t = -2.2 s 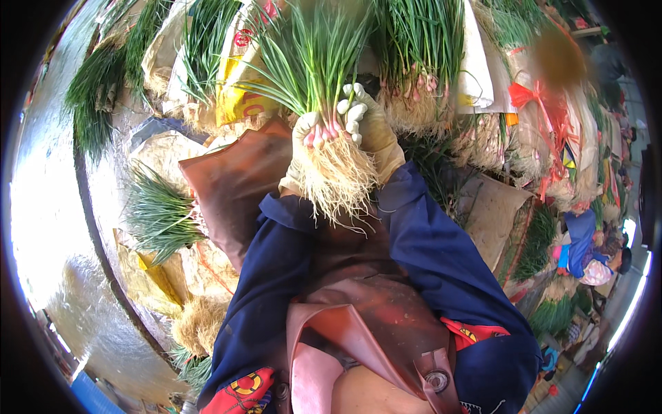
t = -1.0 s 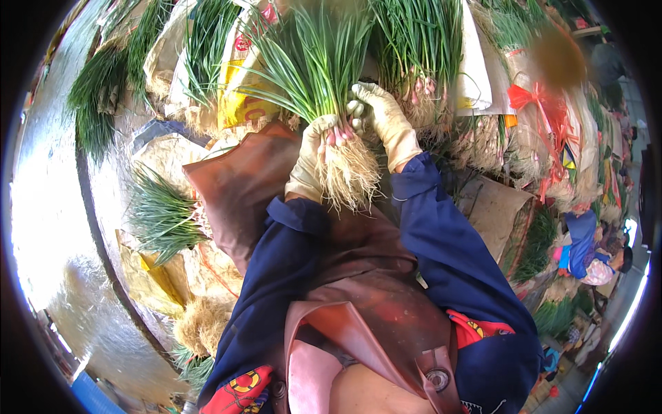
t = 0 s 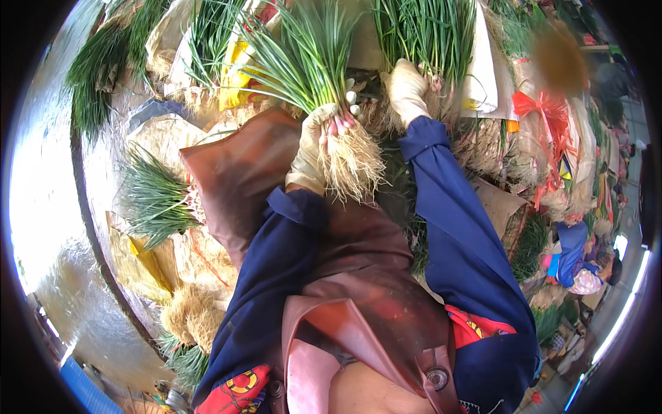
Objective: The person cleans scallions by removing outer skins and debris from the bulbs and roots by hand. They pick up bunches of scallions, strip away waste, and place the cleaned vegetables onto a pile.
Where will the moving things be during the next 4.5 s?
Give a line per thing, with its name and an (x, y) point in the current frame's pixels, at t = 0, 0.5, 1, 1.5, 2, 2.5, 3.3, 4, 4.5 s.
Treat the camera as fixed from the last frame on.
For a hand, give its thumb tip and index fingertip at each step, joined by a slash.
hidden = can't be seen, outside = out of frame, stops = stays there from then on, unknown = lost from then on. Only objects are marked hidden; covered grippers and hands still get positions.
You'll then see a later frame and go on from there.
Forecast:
large bunch of scallions: (329, 98) (331, 97) (337, 101) (335, 102) (327, 100) (335, 99) (368, 100) (389, 124) (382, 163)
left hand: (330, 106)/(349, 86) (333, 103)/(352, 89) (341, 110)/(366, 96) (338, 114)/(358, 100) (331, 111)/(354, 97) (334, 110)/(352, 103) (384, 109)/(401, 100) (417, 158)/(423, 150) (398, 217)/(402, 200)
right hand: (387, 74)/(402, 74) (403, 71)/(395, 66) (410, 85)/(398, 81) (442, 158)/(445, 156) (373, 55)/(366, 65) (355, 76)/(358, 79) (414, 143)/(409, 125) (435, 152)/(438, 137) (447, 92)/(432, 82)

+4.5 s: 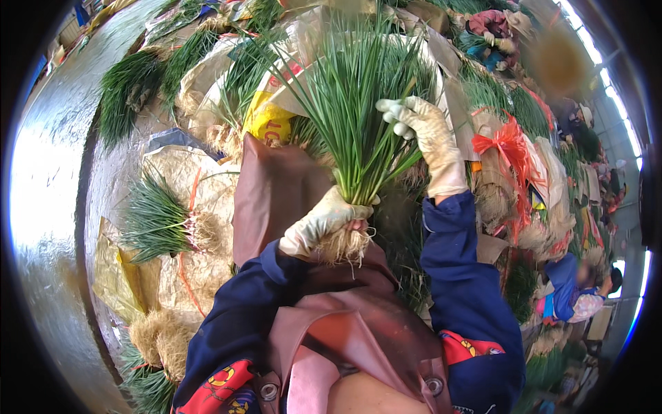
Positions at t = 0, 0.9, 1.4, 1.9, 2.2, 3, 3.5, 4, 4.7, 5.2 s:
large bunch of scallions: (359, 171) (269, 191) (263, 193) (271, 185) (256, 195) (126, 211) (165, 226) stops
left hand: (373, 213)/(376, 202) (234, 189)/(233, 184) (236, 191)/(236, 183) (238, 191)/(237, 183) (227, 199)/(225, 198) (131, 201)/(135, 194) (170, 226)/(179, 219) (183, 244)/(181, 252) (182, 188)/(179, 181) (320, 159)/(320, 145)
right hand: (395, 108)/(387, 106) (372, 143)/(363, 133) (305, 152)/(300, 147) (268, 208)/(260, 192) (264, 185)/(262, 179) (431, 155)/(425, 154) (416, 173)/(413, 175) (402, 186)/(400, 189) (395, 147)/(398, 147) (409, 107)/(412, 105)

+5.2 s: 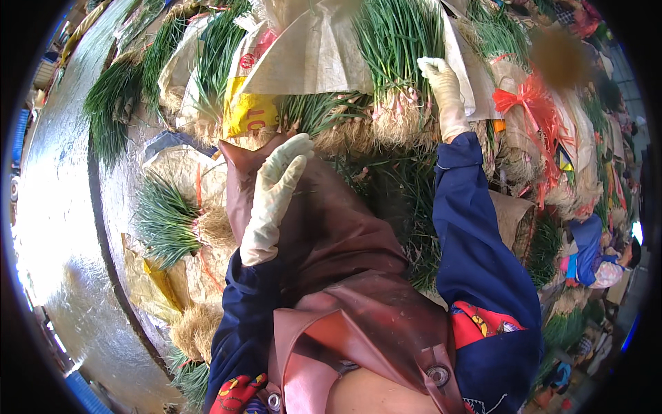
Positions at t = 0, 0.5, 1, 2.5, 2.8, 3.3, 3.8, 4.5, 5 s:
small bunch of scallions: hidden (406, 67) (435, 104) (355, 171) (359, 158) (309, 149) (344, 144) (331, 171) (296, 159)
left hand: (306, 161)/(305, 138) (309, 171)/(313, 157) (354, 138)/(368, 137) (360, 180)/(368, 177) (365, 182)/(370, 180) (316, 155)/(327, 148) (358, 142)/(368, 142) (334, 178)/(352, 180) (309, 155)/(323, 151)
right hand: (417, 64)/(420, 60) (407, 50)/(406, 57) (440, 101)/(428, 78) (366, 150)/(360, 155) (356, 151)/(363, 158) (401, 114)/(411, 119) (375, 146)/(372, 153) (410, 121)/(405, 125) (389, 156)/(395, 154)

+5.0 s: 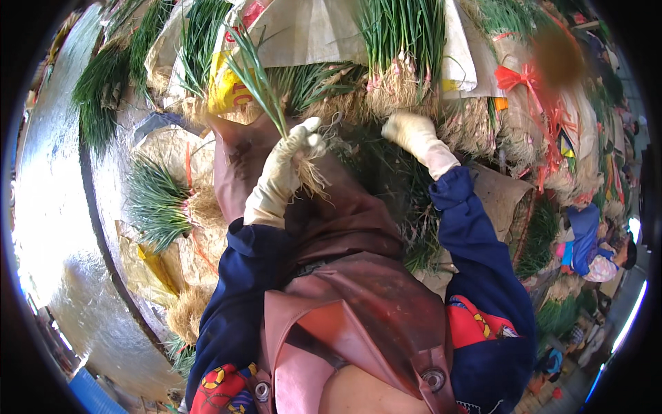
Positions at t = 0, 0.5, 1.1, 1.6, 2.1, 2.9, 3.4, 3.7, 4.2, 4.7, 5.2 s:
small bunch of scallions: (286, 132) (307, 130) (341, 125) (345, 128) (349, 138) (352, 128) (340, 130) (310, 130) (312, 101) (338, 114) (316, 102)
left hand: (299, 129)/(316, 124) (327, 131)/(338, 123) (360, 127)/(366, 127) (364, 130)/(371, 131) (365, 154)/(371, 146) (364, 138)/(368, 134) (347, 145)/(358, 142) (313, 145)/(323, 134) (329, 103)/(341, 101) (361, 125)/(359, 127) (330, 105)/(342, 106)
right hand: (387, 130)/(393, 127) (408, 91)/(404, 83) (380, 133)/(374, 130) (381, 101)/(377, 104) (394, 120)/(398, 132) (368, 128)/(363, 129) (360, 112)/(359, 115) (400, 116)/(400, 113) (377, 61)/(387, 75) (350, 106)/(368, 107) (395, 69)/(405, 73)

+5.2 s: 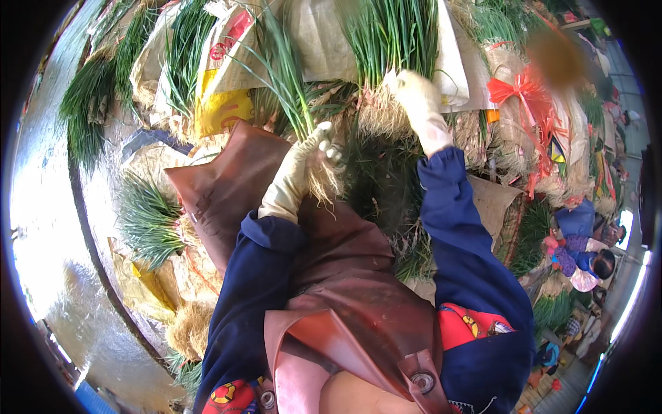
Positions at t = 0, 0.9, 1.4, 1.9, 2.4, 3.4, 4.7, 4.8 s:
small bunch of scallions: (305, 126) (320, 115) (320, 116) (325, 115) (349, 122) (327, 117) (331, 126) (333, 124)
left hand: (320, 130)/(331, 130) (337, 118)/(341, 116) (338, 120)/(342, 114) (343, 119)/(350, 114) (369, 134)/(369, 124) (350, 118)/(352, 112) (348, 138)/(355, 133) (348, 139)/(355, 134)
right hand: (385, 86)/(395, 90) (395, 49)/(400, 57) (422, 45)/(413, 45) (401, 84)/(414, 89) (382, 130)/(386, 125) (380, 71)/(381, 82) (397, 144)/(402, 140) (399, 122)/(403, 125)

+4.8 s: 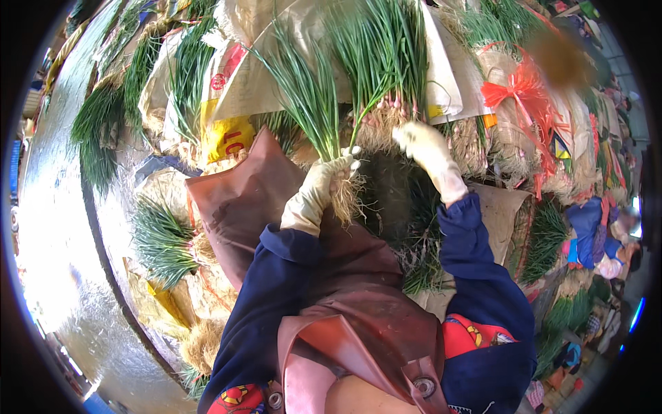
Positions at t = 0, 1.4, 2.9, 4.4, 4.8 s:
left hand: (346, 158)/(353, 152) (353, 145)/(359, 143) (353, 156)/(362, 156) (355, 149)/(366, 149) (349, 164)/(363, 162)
right hand: (395, 138)/(401, 140) (373, 116)/(368, 114) (391, 133)/(389, 138) (358, 124)/(352, 126) (388, 129)/(393, 138)

